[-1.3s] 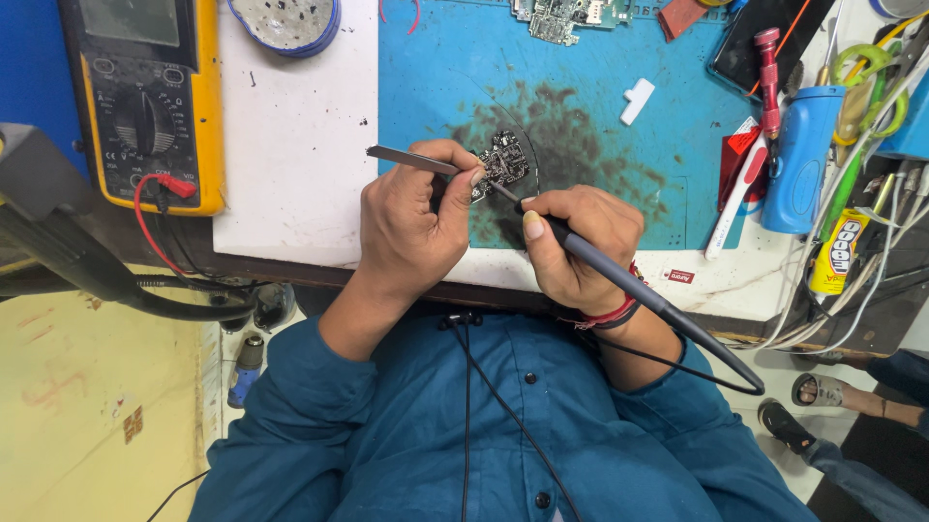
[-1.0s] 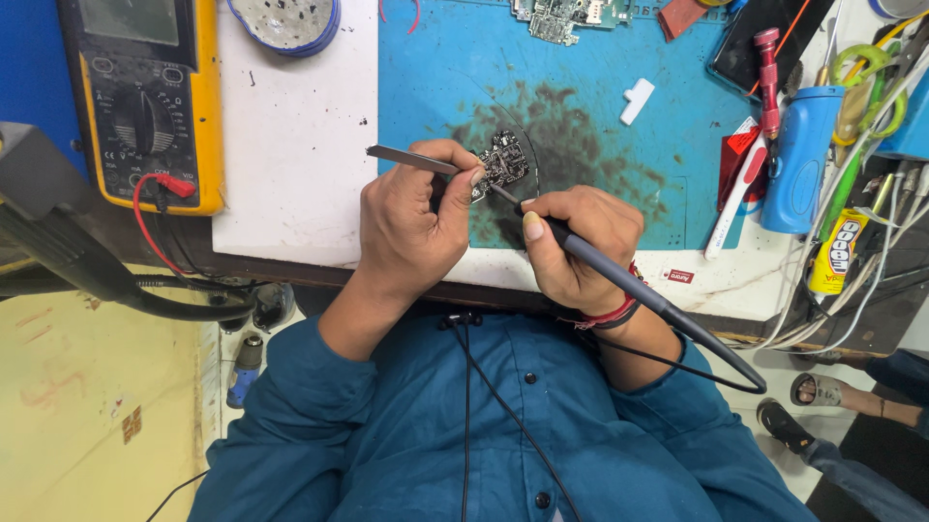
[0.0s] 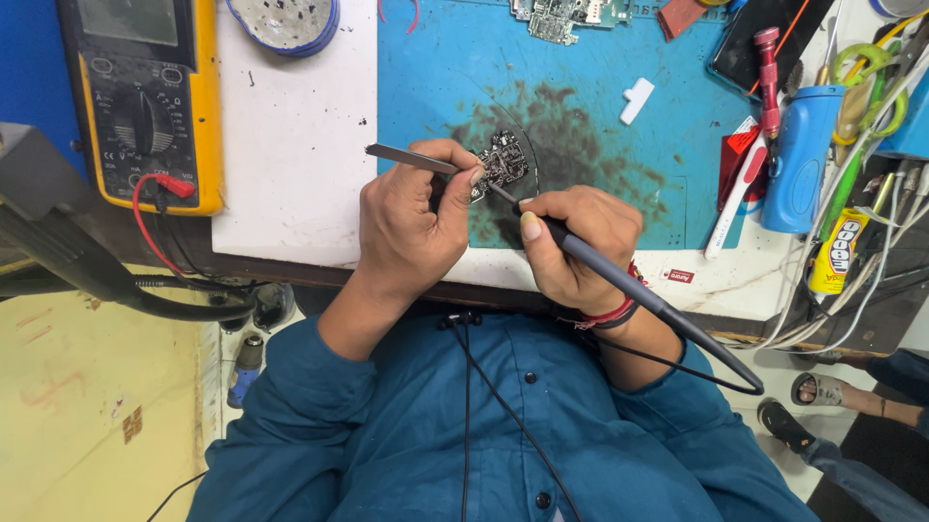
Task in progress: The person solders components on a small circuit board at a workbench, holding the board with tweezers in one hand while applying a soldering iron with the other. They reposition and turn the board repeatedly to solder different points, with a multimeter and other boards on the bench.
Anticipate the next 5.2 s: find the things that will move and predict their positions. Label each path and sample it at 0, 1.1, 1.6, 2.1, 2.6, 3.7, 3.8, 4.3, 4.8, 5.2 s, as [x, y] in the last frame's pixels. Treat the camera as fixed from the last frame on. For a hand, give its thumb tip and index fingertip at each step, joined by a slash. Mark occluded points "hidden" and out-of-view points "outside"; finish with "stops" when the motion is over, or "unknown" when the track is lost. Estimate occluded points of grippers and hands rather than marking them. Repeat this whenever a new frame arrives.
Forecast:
gray soldering iron: [586, 255] [584, 260] [583, 260] [584, 245] [564, 231] [586, 256] stops
small black circuit board: [499, 161] [500, 161] [499, 163] [494, 163] [480, 164] stops
right hand: [530, 214]/[534, 210] [520, 220]/[526, 215] [520, 221]/[526, 215] [541, 199]/[541, 179] [518, 192]/[538, 141] [530, 208]/[541, 212] stops

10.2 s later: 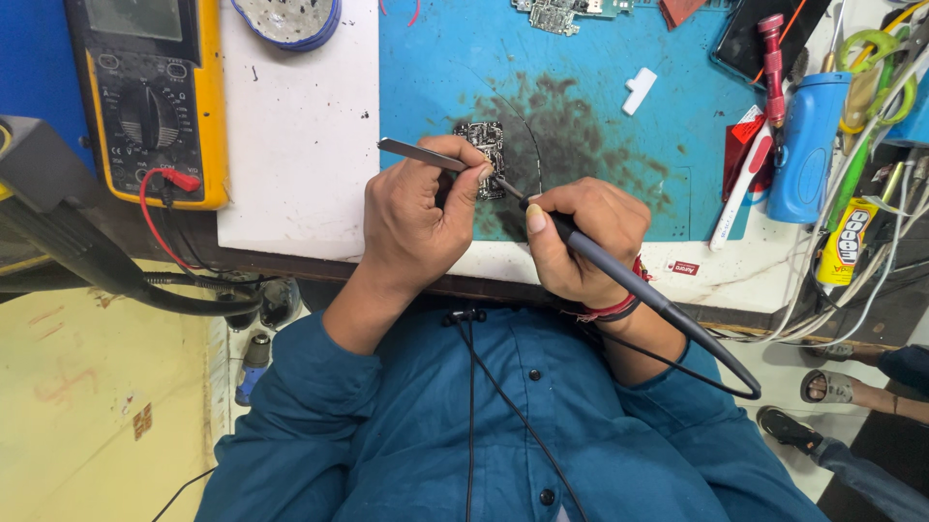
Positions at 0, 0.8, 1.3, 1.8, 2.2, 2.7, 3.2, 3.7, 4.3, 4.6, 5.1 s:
metal tweezers: [430, 157] [399, 150] [324, 133] [180, 14] outside outside [279, 75] [406, 146] [415, 144] [417, 146] [437, 154]
gray soldering iron: [591, 251] [556, 224] [511, 190] [526, 195] [526, 197] [526, 196] [579, 201] [616, 219] stops
small black circuit board: [486, 154] [481, 154] [467, 140] [469, 143] [468, 146] [467, 145] [470, 147] [483, 151] stops
left hand: [486, 162]/[475, 158] [462, 150]/[450, 139] [397, 117]/[381, 96] outside outside outside [365, 66]/[350, 59] [470, 147]/[461, 141] [478, 148]/[471, 144] [480, 149]/[472, 145] [490, 158]/[482, 152]
right hand: [533, 204]/[542, 206] [512, 183]/[526, 151] [480, 181]/[492, 123] [480, 184]/[509, 124] [480, 185]/[509, 126] [482, 183]/[508, 128] [545, 156]/[569, 124] [561, 184]/[562, 176] [558, 182]/[560, 179] [557, 183]/[558, 180] [550, 186]/[553, 184]

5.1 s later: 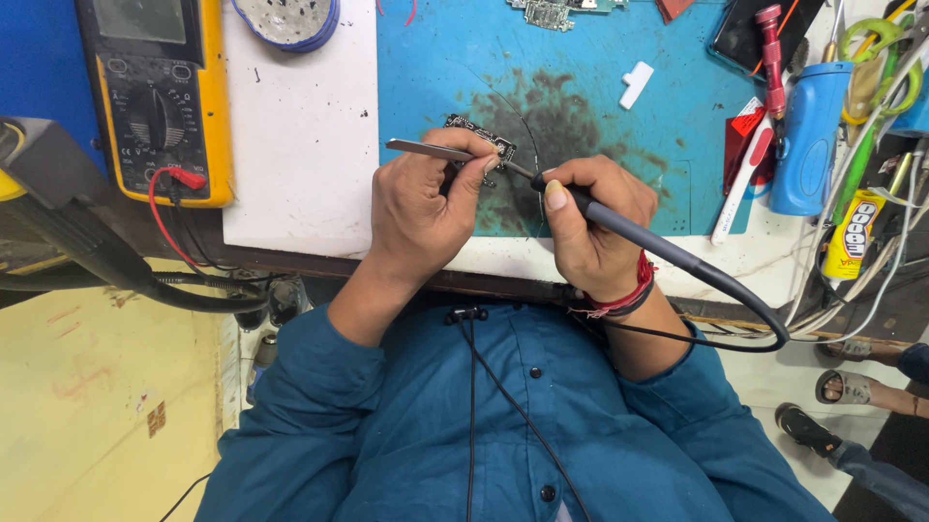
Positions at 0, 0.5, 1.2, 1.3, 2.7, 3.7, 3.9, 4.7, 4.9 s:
metal tweezers: [438, 152] [439, 152] [437, 150] [437, 150] [442, 150] [420, 139] [418, 139] stops
gray soldering iron: [611, 219] [608, 220] [607, 220] [607, 219] [606, 218] [570, 229] [547, 226] [585, 204] [618, 216]
small black circuit board: [489, 145] [490, 145] [490, 144] [489, 144] [490, 141] [490, 152] [488, 156] [492, 170] [493, 170]
left hand: [491, 156]/[482, 150] [492, 156]/[482, 148] [490, 154]/[483, 146] [489, 153]/[482, 145] [493, 154]/[483, 146] [474, 135]/[465, 125] [472, 135]/[463, 129] [477, 144]/[467, 138] [482, 149]/[474, 143]
right hand: [551, 182]/[554, 181] [549, 182]/[553, 181] [549, 181]/[554, 180] [548, 181]/[552, 180] [548, 180]/[552, 179] [524, 182]/[526, 158] [505, 190]/[516, 156] [546, 170]/[587, 127] [568, 174]/[580, 153]

